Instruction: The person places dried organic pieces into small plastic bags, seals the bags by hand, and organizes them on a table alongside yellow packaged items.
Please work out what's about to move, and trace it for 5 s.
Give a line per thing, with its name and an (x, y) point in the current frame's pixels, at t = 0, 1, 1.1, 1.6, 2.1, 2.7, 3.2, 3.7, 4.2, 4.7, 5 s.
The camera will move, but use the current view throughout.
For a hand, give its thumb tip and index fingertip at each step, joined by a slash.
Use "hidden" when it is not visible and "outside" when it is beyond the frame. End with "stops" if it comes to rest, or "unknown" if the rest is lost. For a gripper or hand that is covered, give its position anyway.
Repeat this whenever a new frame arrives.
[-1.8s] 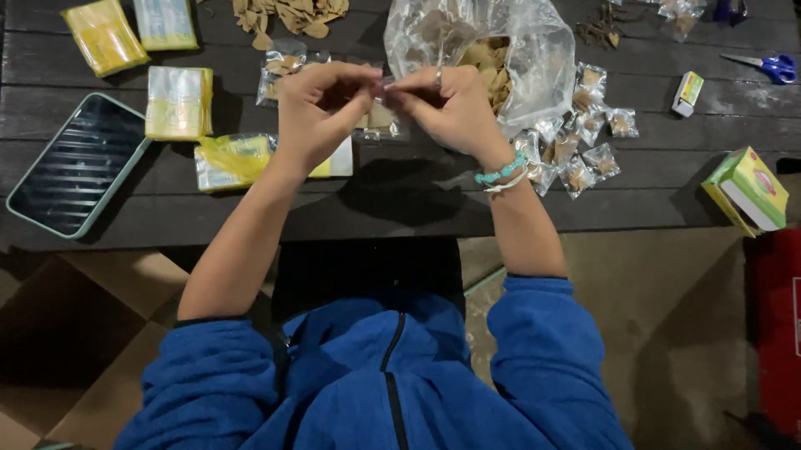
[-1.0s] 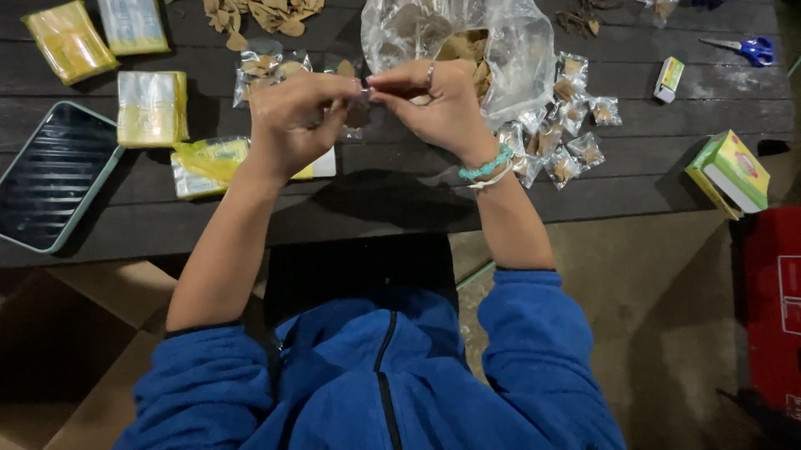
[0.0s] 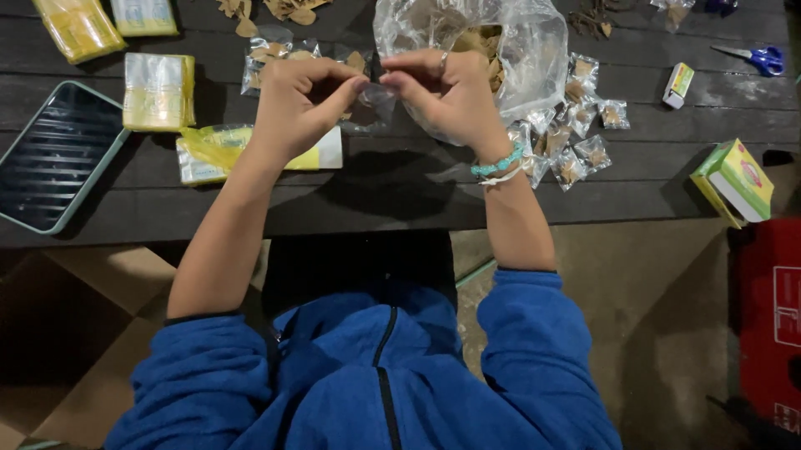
small clear plastic bag: (373, 101) (372, 100) (374, 99) (376, 96) (372, 92) (372, 87) (367, 78) (364, 81) (302, 58) (368, 77) (367, 82)
left hand: (364, 80)/(368, 87) (367, 89)/(368, 93) (368, 88)/(368, 92) (369, 89)/(369, 91) (363, 99)/(367, 89) (360, 79)/(363, 76) (356, 72)/(353, 70) (359, 76)/(360, 71) (322, 45)/(316, 45) (363, 73)/(364, 73) (364, 66)/(359, 70)
right hand: (386, 83)/(381, 69) (381, 90)/(379, 93) (382, 90)/(380, 93) (381, 91)/(381, 93) (378, 97)/(383, 93) (385, 79)/(388, 81) (382, 72)/(382, 55) (376, 77)/(378, 78) (393, 68)/(393, 70) (379, 72)/(381, 77) (378, 70)/(377, 74)

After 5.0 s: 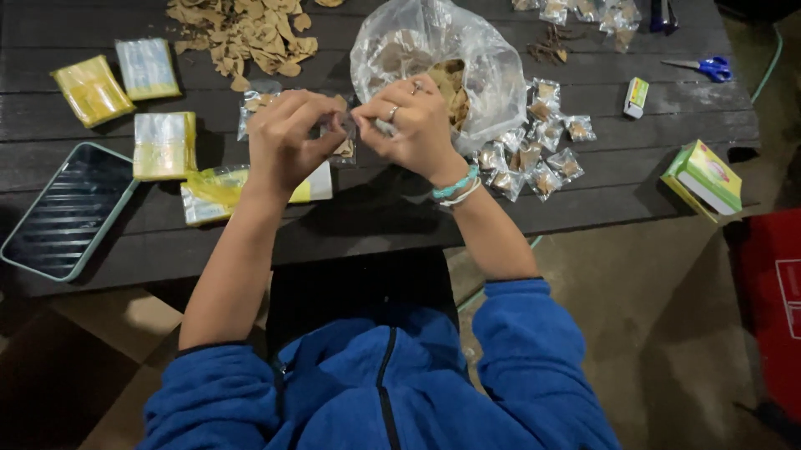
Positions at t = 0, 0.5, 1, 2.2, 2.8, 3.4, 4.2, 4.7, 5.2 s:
small clear plastic bag: (347, 124) (353, 112) (350, 118) (348, 126) (336, 108) (343, 122) (279, 81) hidden hidden
left hand: (342, 111)/(339, 115) (341, 116)/(344, 100) (344, 112)/(351, 117) (351, 122)/(342, 117) (322, 100)/(322, 99) (341, 120)/(338, 116) (266, 75)/(270, 67) (210, 78)/(210, 77) (334, 136)/(331, 117)
right hand: (355, 113)/(355, 117) (367, 108)/(367, 112) (360, 119)/(361, 115) (357, 120)/(357, 121) (362, 109)/(363, 88) (350, 108)/(353, 114) (377, 87)/(377, 88) (314, 166)/(317, 156) (329, 170)/(333, 158)

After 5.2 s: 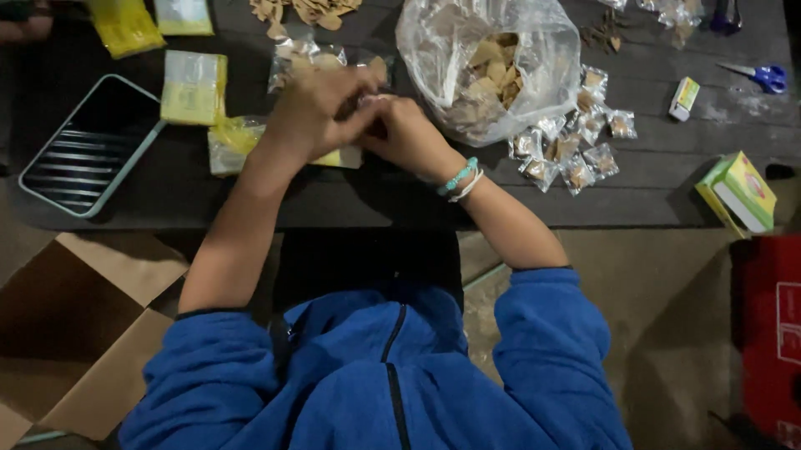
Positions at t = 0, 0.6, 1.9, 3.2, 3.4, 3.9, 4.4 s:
small clear plastic pouch: (370, 110) (362, 144) (398, 164) (408, 169) (415, 168) (422, 161) (439, 115)
yellow pack of bags: (125, 24) (125, 24) (144, 50) (186, 94) (194, 99) (211, 98) (211, 98)
pale blue and yellow pack of bags: (183, 11) (183, 11) (217, 26) (257, 67) (261, 73) (271, 68) (271, 68)
white and yellow pack of bags: (193, 87) (193, 87) (200, 100) (253, 132) (260, 135) stops
left hand: (376, 101)/(376, 81) (355, 145)/(362, 125) (265, 73)/(221, 14) (306, 114)/(255, 65) (309, 118)/(255, 72) (378, 139)/(377, 99) (446, 114)/(435, 96)
right hand: (362, 137)/(367, 125) (372, 131)/(379, 121) (422, 167)/(420, 169) (428, 163)/(427, 167) (435, 161)/(432, 163) (437, 156)/(450, 146) (454, 117)/(448, 109)

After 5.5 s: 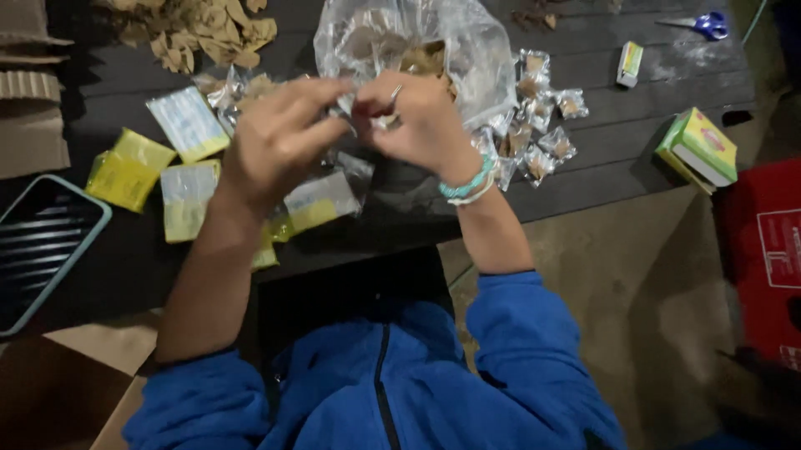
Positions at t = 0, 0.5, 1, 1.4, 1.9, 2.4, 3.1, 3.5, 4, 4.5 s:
small clear plastic pouch: (347, 105) (338, 113) (347, 120) (316, 93) (312, 95) (320, 100) (327, 119) (330, 120) (330, 106) (330, 105)
bunch of dried bay leaves: hidden hidden hidden (445, 42) (299, 83) (306, 85) (316, 98) stops
left hand: (347, 112)/(342, 115) (340, 114)/(337, 115) (329, 111)/(343, 113) (310, 84)/(316, 77) (319, 84)/(318, 72) (312, 73)/(321, 81) (335, 94)/(344, 108) (339, 101)/(343, 112) (329, 95)/(331, 94) (325, 95)/(327, 92)
right hand: (357, 108)/(357, 105) (408, 54)/(409, 47) (416, 63)/(414, 51) (454, 31)/(450, 19) (320, 92)/(314, 73) (334, 89)/(330, 65) (335, 108)/(332, 101) (346, 108)/(342, 111) (358, 104)/(345, 105) (347, 93)/(349, 98)

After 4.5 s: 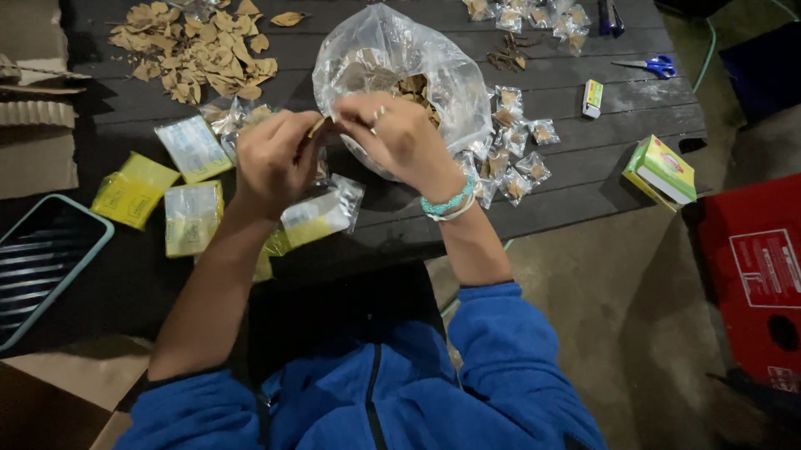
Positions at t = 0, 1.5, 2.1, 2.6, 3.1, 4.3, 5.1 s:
small clear plastic pouch: (327, 132) (314, 132) (318, 137) (315, 128) (316, 134) (308, 132) (301, 140)
bunch of dried bay leaves: (319, 127) (302, 128) (312, 128) (302, 121) (302, 121) (288, 140) (286, 134)
left hand: (323, 125)/(324, 122) (316, 124)/(317, 121) (305, 123)/(310, 129) (318, 119)/(321, 119) (311, 124)/(321, 135) (320, 125)/(316, 126) (298, 123)/(305, 136)
right hand: (342, 122)/(344, 126) (324, 129)/(325, 123) (324, 127)/(330, 124) (323, 131)/(326, 120) (323, 137)/(325, 130) (326, 126)/(317, 117) (314, 131)/(313, 134)

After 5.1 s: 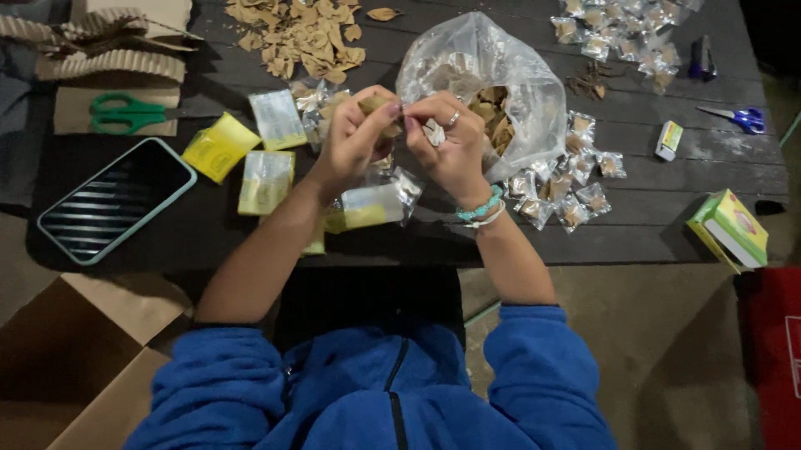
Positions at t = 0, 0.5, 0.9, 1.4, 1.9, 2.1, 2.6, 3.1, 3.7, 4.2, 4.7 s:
small clear plastic pouch: (394, 121) (397, 123) (398, 123) (374, 95) (396, 111) (399, 107) (407, 105) (410, 102) (405, 117) (408, 117) (407, 109)
bunch of dried bay leaves: (382, 114) (381, 123) (387, 122) (359, 92) (382, 110) (388, 106) (407, 101) (410, 100) (407, 118) (408, 117) (408, 111)
left hand: (397, 105)/(398, 118) (407, 117)/(405, 125) (400, 114)/(401, 117) (384, 89)/(387, 100) (405, 111)/(403, 103) (405, 108)/(404, 100) (397, 102)/(409, 74) (400, 104)/(404, 91) (399, 107)/(394, 96) (398, 123)/(387, 111) (394, 78)/(379, 94)
right hand: (408, 115)/(405, 118) (409, 124)/(412, 128) (412, 116)/(421, 130) (491, 64)/(505, 43) (406, 114)/(406, 90) (415, 107)/(410, 98) (419, 105)/(426, 93) (420, 105)/(425, 92) (415, 123)/(415, 107) (431, 129)/(421, 115) (426, 114)/(419, 110)

